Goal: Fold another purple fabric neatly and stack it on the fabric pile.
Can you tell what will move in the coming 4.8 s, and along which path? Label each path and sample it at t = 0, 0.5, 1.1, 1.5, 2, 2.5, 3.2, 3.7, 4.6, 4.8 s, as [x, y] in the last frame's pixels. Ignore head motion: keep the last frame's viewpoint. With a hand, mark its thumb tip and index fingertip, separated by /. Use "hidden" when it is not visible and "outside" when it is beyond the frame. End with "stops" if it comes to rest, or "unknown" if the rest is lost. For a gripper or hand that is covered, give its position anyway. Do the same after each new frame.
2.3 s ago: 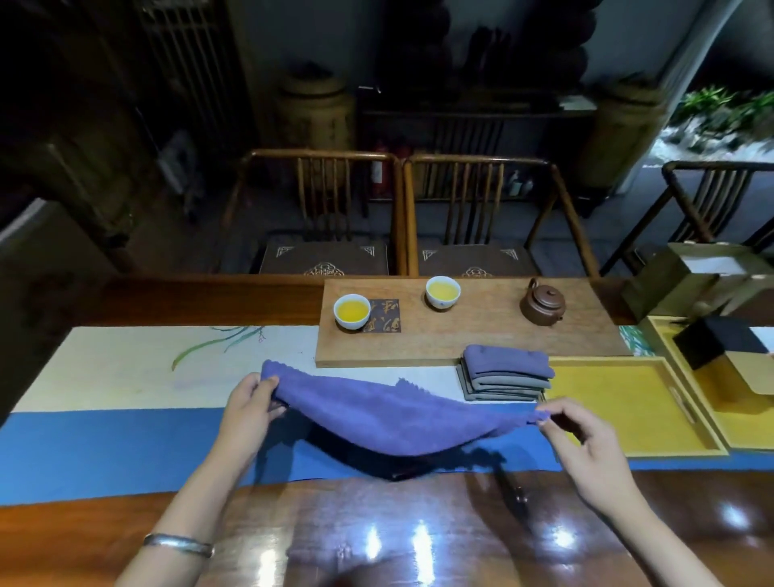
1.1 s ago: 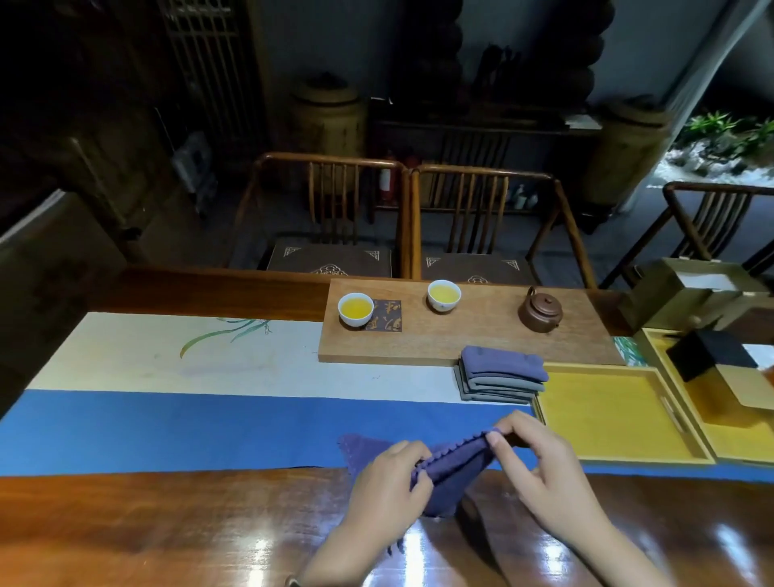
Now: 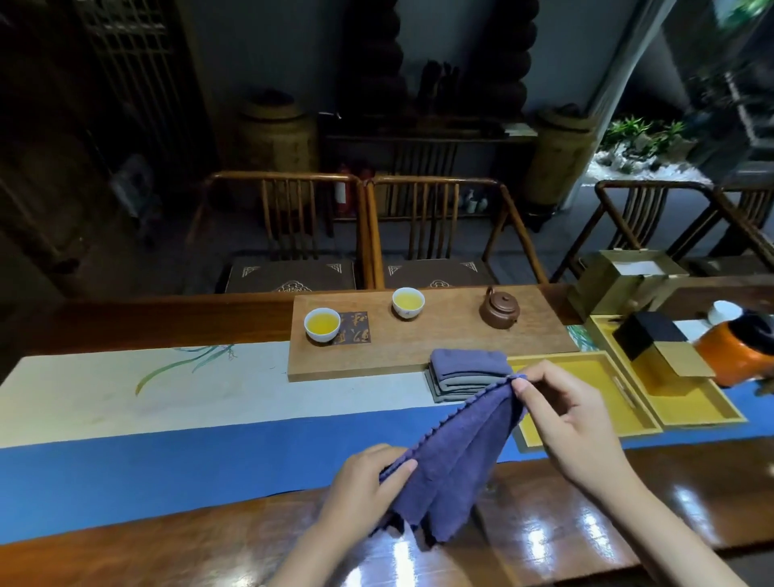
purple cloth with scalloped edges: [457, 462] [426, 405] [413, 384] [399, 517] [395, 541] [396, 540] [396, 531] [397, 531] [403, 530] [404, 519]
left hand: [413, 461]/[403, 475] [341, 387]/[345, 396] [323, 355]/[321, 367] [333, 540]/[313, 551] [320, 534]/[322, 537] [335, 494]/[330, 485] [327, 478]/[325, 468] [319, 546]/[302, 567] [310, 553]/[316, 540] [320, 508]/[331, 508]
right hand: [518, 381]/[513, 398] [519, 346]/[511, 360] [528, 333]/[516, 341] [508, 510]/[505, 515] [478, 518]/[478, 530] [475, 499]/[479, 508] [474, 487]/[474, 491] [480, 545]/[493, 572] [492, 549]/[488, 550] [491, 518]/[486, 522]

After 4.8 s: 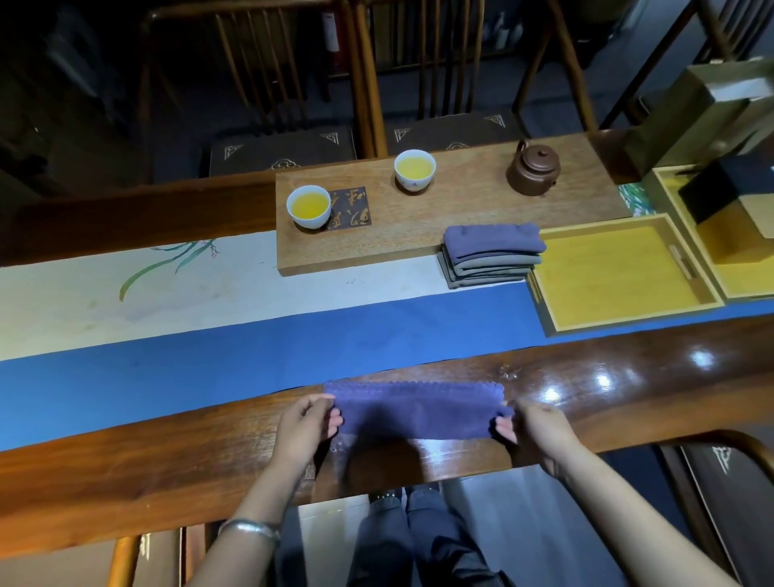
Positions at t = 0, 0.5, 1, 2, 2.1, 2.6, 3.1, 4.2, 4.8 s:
purple cloth with scalloped edges: [416, 410] [414, 407] [407, 406] [470, 401] [474, 403] [473, 404] [485, 374] [490, 236] [491, 243]
left hand: [326, 404]/[337, 404] [325, 390]/[309, 401] [342, 411]/[335, 427] [438, 409]/[435, 389] [432, 406]/[422, 400] [457, 400]/[438, 398] [466, 363]/[468, 375] [464, 240]/[455, 251] [487, 229]/[465, 265]
right hand: [511, 405]/[505, 410] [508, 396]/[514, 405] [427, 410]/[422, 402] [505, 397]/[509, 410] [519, 402]/[523, 415] [503, 397]/[519, 416] [513, 382]/[482, 395] [517, 240]/[539, 244] [514, 247]/[535, 249]

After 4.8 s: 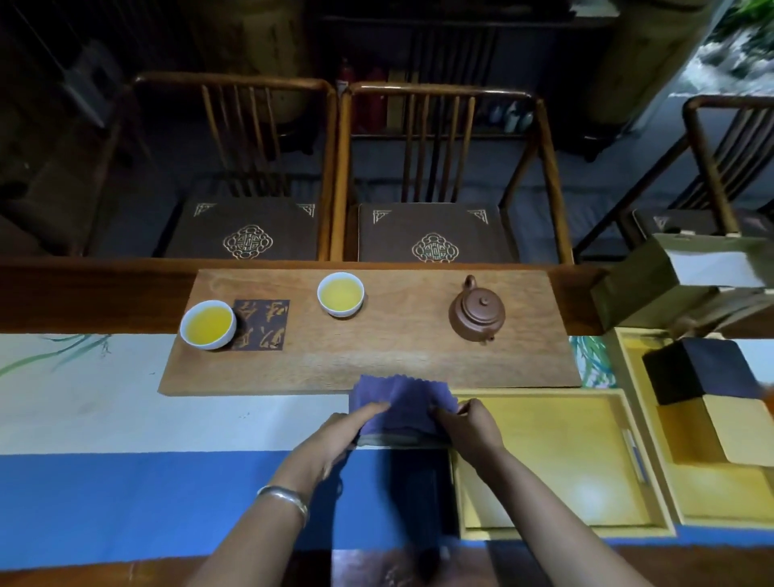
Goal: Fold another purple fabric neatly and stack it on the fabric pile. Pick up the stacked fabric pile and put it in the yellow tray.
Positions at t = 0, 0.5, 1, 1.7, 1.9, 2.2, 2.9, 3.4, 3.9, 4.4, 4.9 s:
purple cloth with scalloped edges: [404, 404] [397, 410] [448, 426] [604, 406] [600, 402] [590, 400] [592, 406] [611, 426] [600, 493] [601, 478] [598, 484]
pile of folded gray and purple cloths: [403, 438] [397, 445] [441, 471] [604, 445] [603, 438] [592, 435] [588, 440] [602, 462] [592, 424] stops
left hand: [390, 401]/[374, 421] [373, 427]/[383, 415] [418, 440]/[427, 423] [601, 412]/[578, 416] [597, 402]/[578, 410] [578, 405]/[560, 408] [581, 405]/[555, 416] [588, 425]/[577, 431] [571, 495]/[565, 483] [574, 472]/[563, 471] [575, 488]/[546, 482]
right hand: [434, 409]/[454, 422] [424, 408]/[441, 419] [483, 446]/[489, 428] [637, 406]/[630, 407] [628, 400]/[628, 402] [620, 401]/[620, 399] [617, 408]/[624, 423] [654, 426]/[653, 448] [635, 495]/[641, 505] [633, 487]/[653, 484] [630, 485]/[651, 482]

